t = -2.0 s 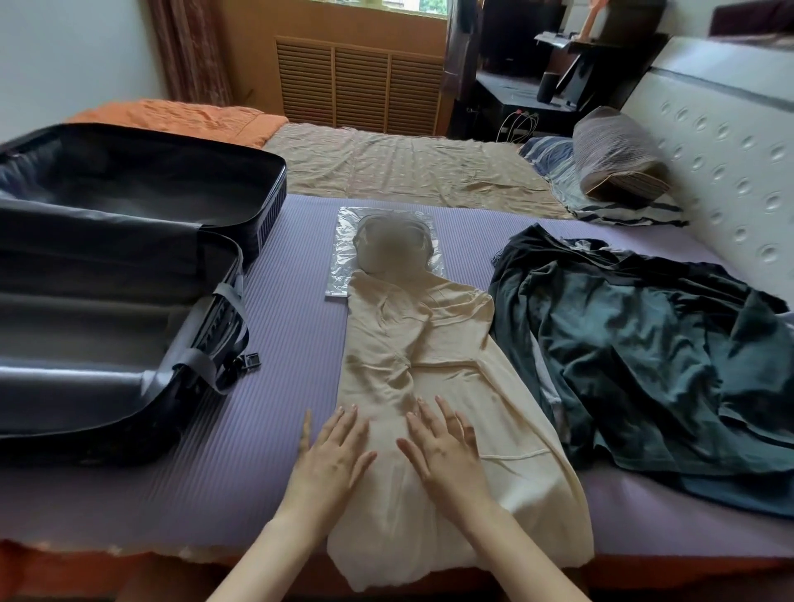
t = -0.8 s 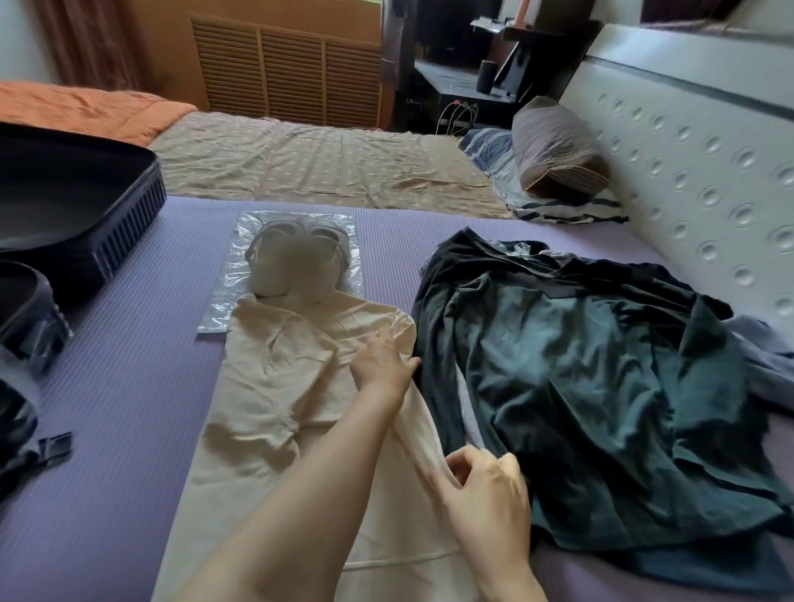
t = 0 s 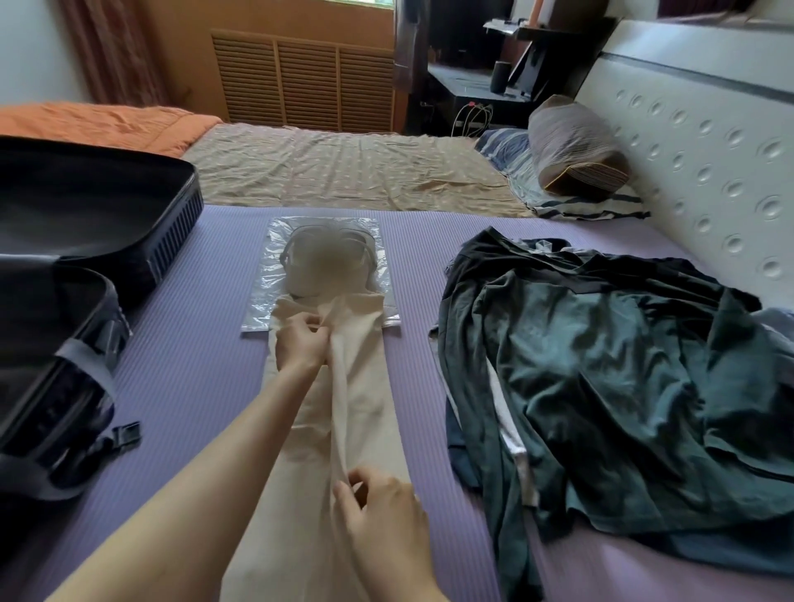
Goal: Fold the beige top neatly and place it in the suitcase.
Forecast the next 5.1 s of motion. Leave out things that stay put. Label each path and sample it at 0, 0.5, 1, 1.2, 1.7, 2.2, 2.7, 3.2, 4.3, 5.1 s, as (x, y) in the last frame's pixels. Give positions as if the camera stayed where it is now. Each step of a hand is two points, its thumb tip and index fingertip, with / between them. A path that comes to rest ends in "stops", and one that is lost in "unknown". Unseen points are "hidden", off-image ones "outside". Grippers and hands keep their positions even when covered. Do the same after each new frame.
beige top: (341, 434) (323, 450) (320, 505) (315, 518) (315, 524) (316, 535) (318, 529) (317, 565) (310, 480) (319, 469)
left hand: (330, 322)/(324, 323) (306, 337)/(294, 336) outside outside outside outside outside outside (216, 594)/(194, 545) (242, 534)/(224, 500)
right hand: (337, 471)/(342, 476) (353, 532)/(364, 509) outside outside outside outside outside outside (401, 562)/(406, 527) (407, 531)/(409, 525)

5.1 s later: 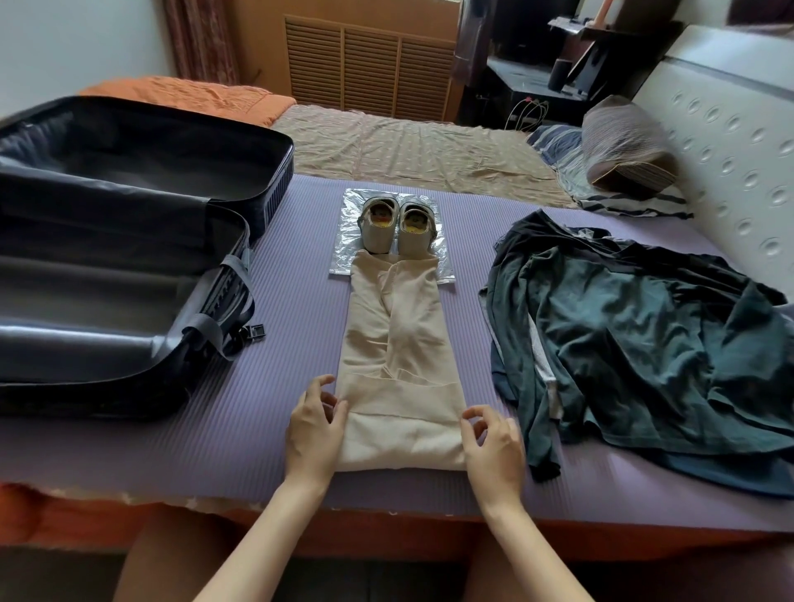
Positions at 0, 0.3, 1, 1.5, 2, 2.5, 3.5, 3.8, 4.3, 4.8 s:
beige top: (399, 366) (399, 368) (395, 390) (398, 367) (399, 371) (397, 393) (405, 321) (405, 330) stops
left hand: (345, 401)/(331, 378) (378, 466)/(376, 425) (326, 481)/(333, 470) (356, 331)/(337, 326) (344, 390)/(312, 351) (361, 443)/(319, 367) (370, 260)/(359, 258) (371, 307)/(340, 299) (360, 317)/(332, 293) (376, 314)/(344, 300)
right hand: (461, 418)/(463, 414) (436, 473)/(440, 421) (478, 480)/(462, 466) (452, 341)/(456, 341) (459, 409)/(472, 375) (432, 470)/(458, 401) (455, 275)/(456, 286) (447, 311)/(476, 305) (447, 320)/(463, 309) (434, 327)/(444, 307)

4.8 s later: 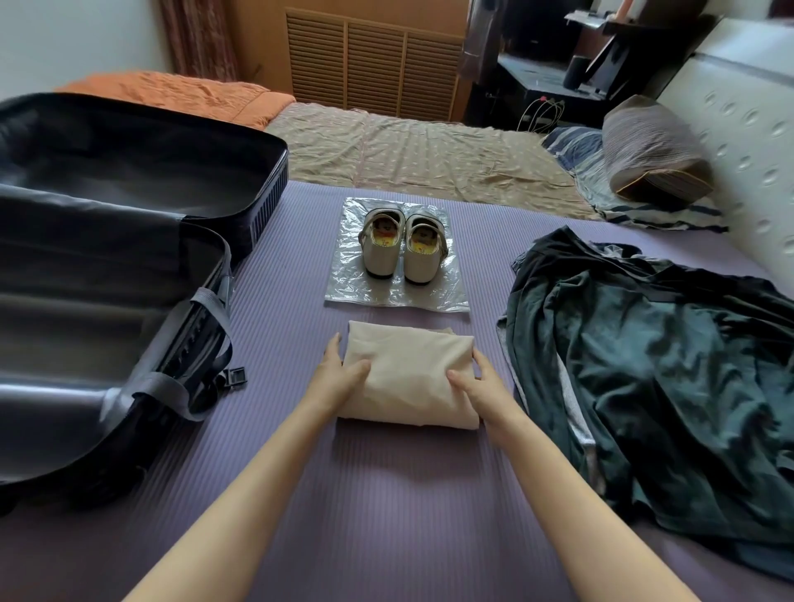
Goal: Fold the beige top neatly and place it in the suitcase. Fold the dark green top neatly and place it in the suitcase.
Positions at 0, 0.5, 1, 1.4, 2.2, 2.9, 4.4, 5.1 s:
beige top: (408, 375) (404, 383) (266, 327) outside outside outside hidden hidden
dark green long-sleeved top: (670, 391) (670, 391) (670, 391) (670, 391) (670, 391) (670, 391) (670, 391) (702, 402)
left hand: (378, 358)/(341, 336) (373, 358)/(363, 347) (191, 296)/(189, 259) outside outside outside (459, 329)/(460, 328) (505, 357)/(513, 377)
right hand: (447, 372)/(458, 346) (443, 370)/(448, 353) (317, 295)/(324, 269) (9, 179)/(13, 140) outside/(12, 260) outside (528, 366)/(533, 349) (520, 414)/(518, 418)

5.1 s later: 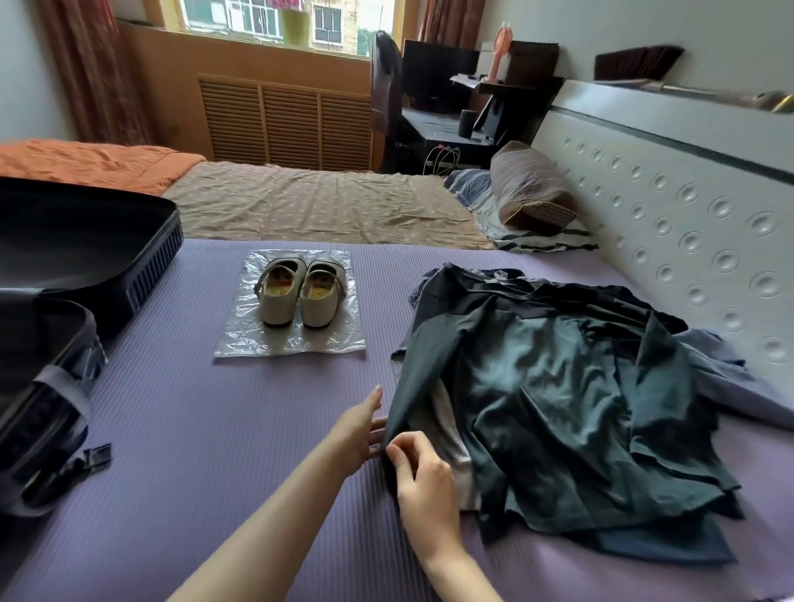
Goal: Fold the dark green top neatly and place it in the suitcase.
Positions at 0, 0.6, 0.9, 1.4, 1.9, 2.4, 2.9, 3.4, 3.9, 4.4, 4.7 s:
dark green long-sleeved top: (571, 403) (557, 401) (548, 401) (532, 408) (522, 402) (445, 415) (366, 427) (327, 451) (342, 459) (323, 472) (322, 497)
left hand: (385, 390)/(395, 409) (271, 371)/(267, 366) (198, 381)/(194, 383) (236, 413)/(221, 398) (335, 399)/(327, 386) (217, 380)/(215, 377) (185, 390)/(179, 379) (256, 521)/(259, 483) (234, 470)/(234, 467) (220, 474)/(216, 484) (203, 490)/(199, 496)
right hand: (389, 445)/(386, 450) (454, 462)/(466, 438) (449, 459)/(453, 445) (420, 433)/(427, 425) (428, 418)/(432, 424) (311, 442)/(316, 445) (246, 454)/(255, 445) (351, 568)/(362, 539) (351, 567)/(367, 547) outside (216, 521)/(219, 519)

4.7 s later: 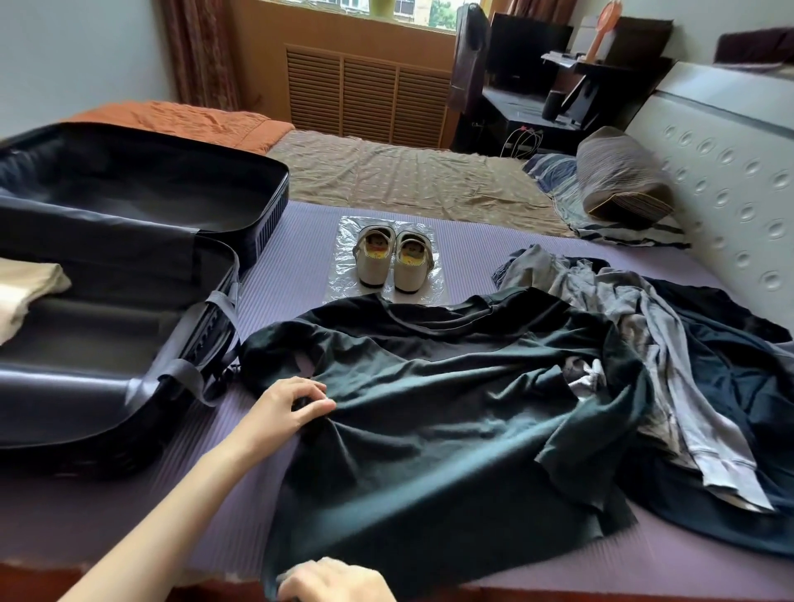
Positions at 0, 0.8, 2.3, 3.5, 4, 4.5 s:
dark green long-sleeved top: (440, 428) (434, 408) (430, 393) (419, 399) (407, 403) (418, 413)
left hand: (331, 409)/(332, 412) (327, 309)/(311, 300) (283, 382)/(289, 360) (240, 324)/(238, 313) (255, 406)/(278, 379) (302, 359)/(292, 362)
right hand: (337, 437)/(333, 438) (408, 312)/(402, 297) (298, 443)/(313, 417) (275, 341)/(279, 338) (309, 403)/(314, 389) (294, 564)/(304, 485)

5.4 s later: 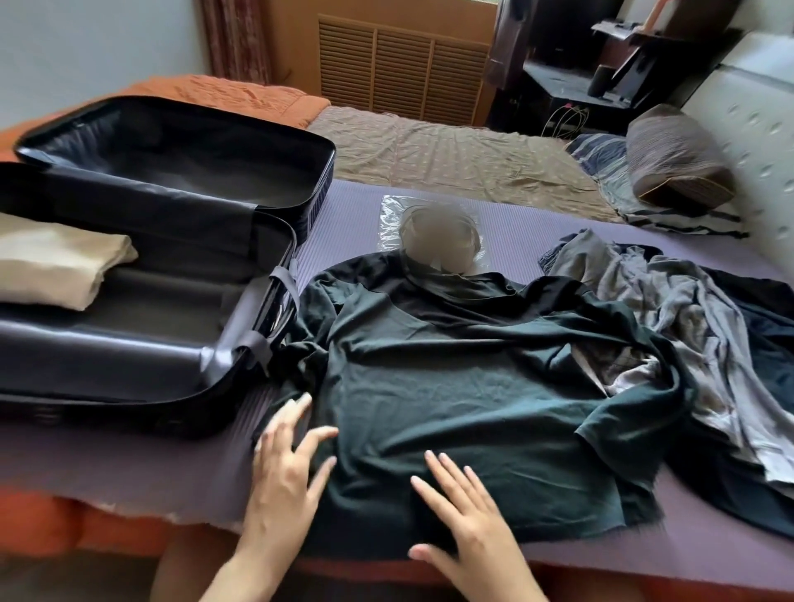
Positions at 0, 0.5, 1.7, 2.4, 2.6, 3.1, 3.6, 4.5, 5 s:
dark green long-sleeved top: (465, 397) (462, 404) (450, 411) (458, 417) (457, 415) (459, 417) (461, 406) (441, 391) (435, 393)
left hand: (336, 448)/(331, 433) (328, 496)/(320, 463) (432, 511)/(428, 470) (491, 488)/(463, 477) (493, 490)/(470, 475) (507, 457)/(496, 427) (475, 323)/(470, 301) (479, 324)/(457, 296) (469, 329)/(451, 308)
right hand: (408, 554)/(411, 475) (459, 546)/(447, 507) (599, 532)/(633, 524) (648, 553)/(660, 569) (618, 557)/(643, 568) (613, 490)/(626, 487) (564, 295)/(556, 285) (512, 294)/(514, 287) (523, 257)/(524, 256)

